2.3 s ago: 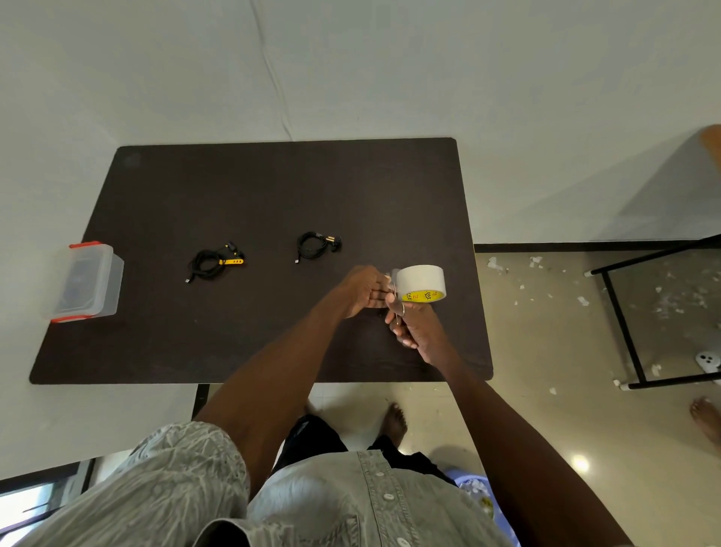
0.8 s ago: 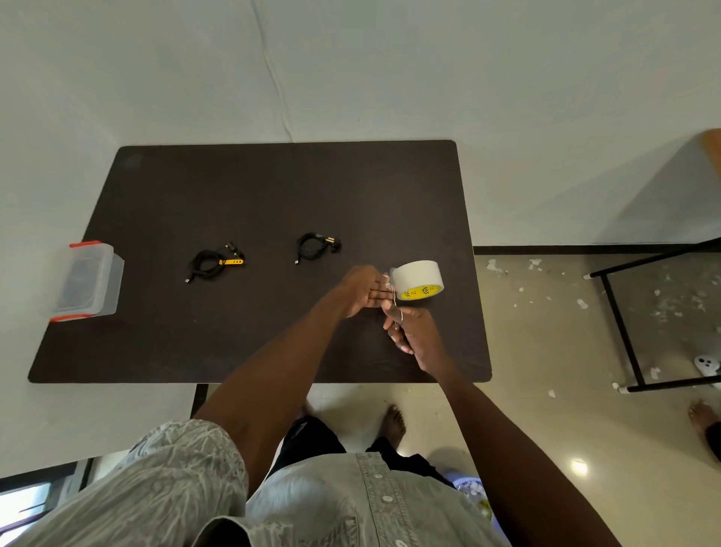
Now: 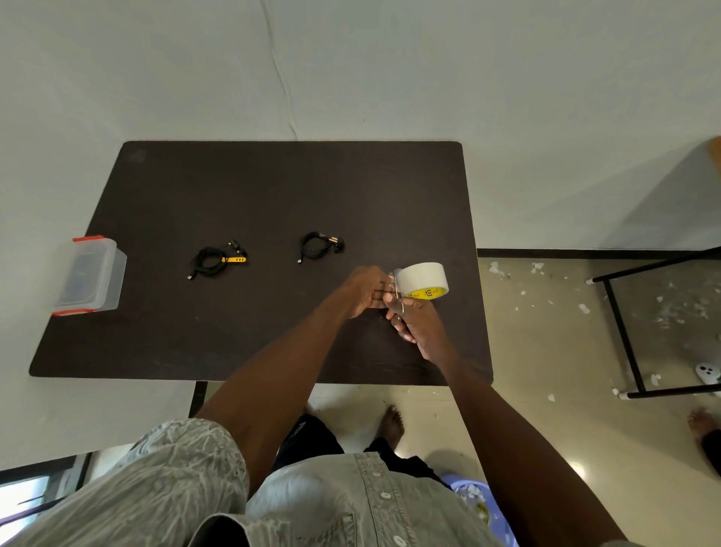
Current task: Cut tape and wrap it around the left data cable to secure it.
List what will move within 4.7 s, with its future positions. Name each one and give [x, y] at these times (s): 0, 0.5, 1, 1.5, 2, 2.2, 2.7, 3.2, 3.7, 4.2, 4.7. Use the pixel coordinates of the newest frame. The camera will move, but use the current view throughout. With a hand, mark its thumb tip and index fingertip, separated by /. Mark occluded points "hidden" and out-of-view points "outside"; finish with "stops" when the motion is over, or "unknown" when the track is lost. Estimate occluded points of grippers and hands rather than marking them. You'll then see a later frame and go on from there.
small metal scissors: [399, 300] [399, 298] [400, 298] [400, 292] [399, 291] [400, 287] [394, 297] [410, 322] [398, 322] [418, 322] [404, 334]
right hand: [384, 294]/[389, 316] [383, 294]/[389, 316] [387, 285]/[388, 316] [387, 280]/[388, 307] [387, 283]/[390, 306] [387, 272]/[387, 302] [376, 294]/[380, 311] [402, 349]/[421, 317] [379, 337]/[406, 336] [406, 336]/[414, 326] [400, 333]/[420, 318]

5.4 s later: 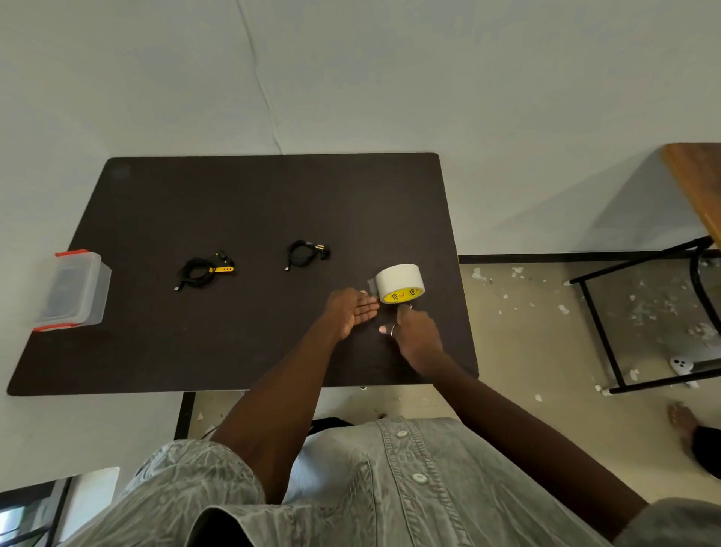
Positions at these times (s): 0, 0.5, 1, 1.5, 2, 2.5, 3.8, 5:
small metal scissors: [394, 327] [377, 347] [371, 346] [374, 342] [371, 354] [369, 338] [373, 331] [373, 331]
small strip of clear tape: hidden hidden hidden hidden hidden [320, 303] [332, 293] [184, 268]
left hand: [362, 298]/[371, 298] [368, 298]/[372, 300] [363, 285]/[365, 285] [368, 289]/[367, 285] [381, 298]/[382, 289] [316, 301]/[316, 295] [330, 290]/[331, 289] [186, 266]/[190, 263]
right hand: [391, 329]/[400, 323] [368, 330]/[379, 335] [360, 323]/[370, 327] [358, 329]/[349, 324] [365, 335]/[372, 331] [368, 329]/[370, 338] [415, 283]/[422, 291] [186, 267]/[184, 268]

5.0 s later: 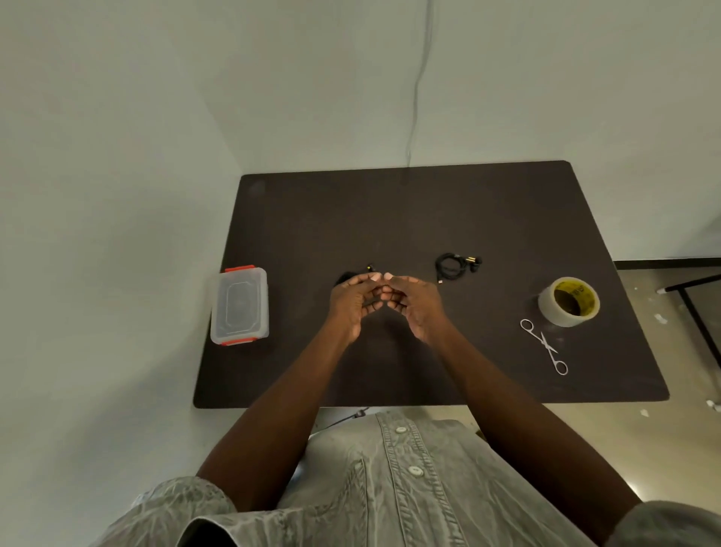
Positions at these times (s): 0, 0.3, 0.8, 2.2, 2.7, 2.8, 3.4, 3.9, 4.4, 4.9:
coiled black cable with long yellow tag: [351, 275] [351, 275] [351, 275] [331, 268] [336, 254] [337, 254] [343, 246] [342, 242] stops
small strip of clear tape: [381, 283] [377, 281] [384, 283] [351, 266] hidden hidden hidden hidden hidden hidden
left hand: [379, 281]/[380, 278] [373, 279]/[372, 277] [329, 280]/[326, 276] [330, 251]/[333, 249] [335, 237]/[337, 234] [338, 236]/[339, 233] [342, 229]/[342, 227] [345, 226]/[345, 225] [345, 222]/[347, 221] [347, 220]/[346, 217]
right hand: [387, 282]/[386, 283] [380, 285]/[377, 284] [391, 289]/[383, 287] [361, 267]/[356, 270] [358, 247]/[357, 246] [357, 243]/[357, 243] [354, 235]/[359, 235] [352, 232]/[359, 230] [355, 228]/[361, 227] [356, 225]/[361, 222]

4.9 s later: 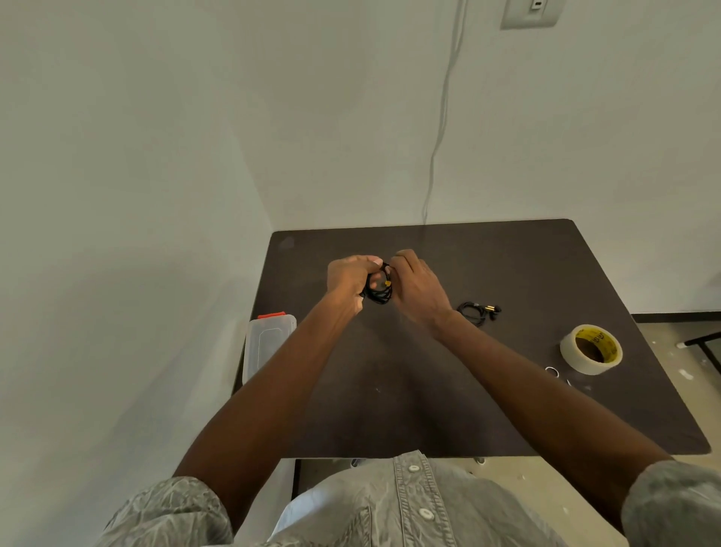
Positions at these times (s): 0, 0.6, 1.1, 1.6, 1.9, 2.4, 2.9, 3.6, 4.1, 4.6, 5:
coiled black cable with long yellow tag: [379, 285] [385, 287] [382, 286] [380, 297] [382, 303] [378, 300] [378, 305] [377, 299] [383, 297] [380, 295] [373, 297]
small strip of clear tape: hidden [391, 259] [385, 260] [385, 279] [393, 286] [389, 284] [389, 279] [391, 277] [392, 276] [394, 285] [387, 287]
left hand: [380, 268]/[381, 265] [380, 270]/[382, 267] [381, 276]/[380, 267] [375, 289]/[380, 280] [380, 298]/[383, 285] [372, 295]/[377, 287] [375, 295]/[373, 288] [374, 286]/[375, 281] [375, 285]/[376, 279] [375, 288]/[377, 279] [370, 291]/[372, 279]
right hand: [389, 272]/[392, 270] [406, 261]/[404, 266] [391, 270]/[387, 270] [392, 288]/[387, 288] [396, 295]/[391, 294] [396, 294]/[390, 295] [398, 287]/[393, 286] [390, 290]/[392, 293] [404, 274]/[404, 280] [397, 290]/[401, 288] [388, 295]/[389, 288]

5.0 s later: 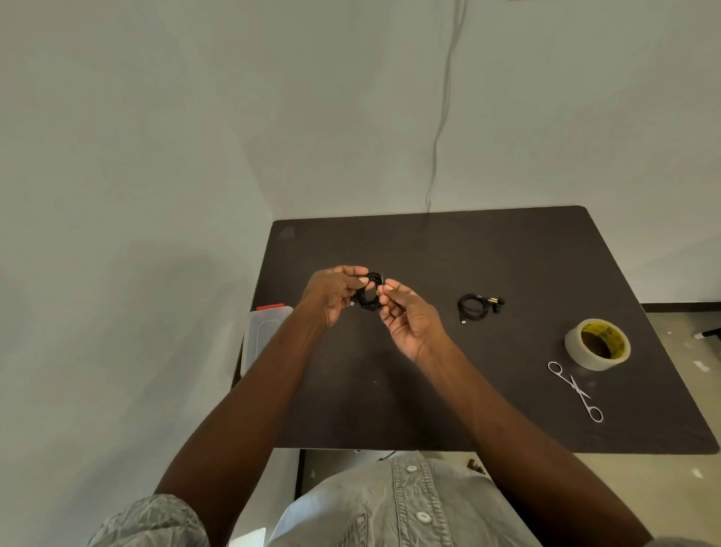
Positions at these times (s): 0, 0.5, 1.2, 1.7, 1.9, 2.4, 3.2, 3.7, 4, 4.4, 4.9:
left hand: [365, 285]/[368, 273] [367, 284]/[368, 273] [370, 288]/[372, 276] [372, 289]/[372, 277] [371, 286]/[372, 277] [368, 285]/[369, 281] [364, 285]/[364, 275] [369, 286]/[352, 274] [367, 286]/[364, 284] [368, 295]/[369, 290] [374, 294]/[367, 284]
right hand: [383, 290]/[385, 283] [385, 291]/[388, 286] [379, 302]/[381, 302] [375, 290]/[378, 290] [376, 288]/[378, 288] [377, 290]/[379, 289] [374, 289]/[374, 289] stops

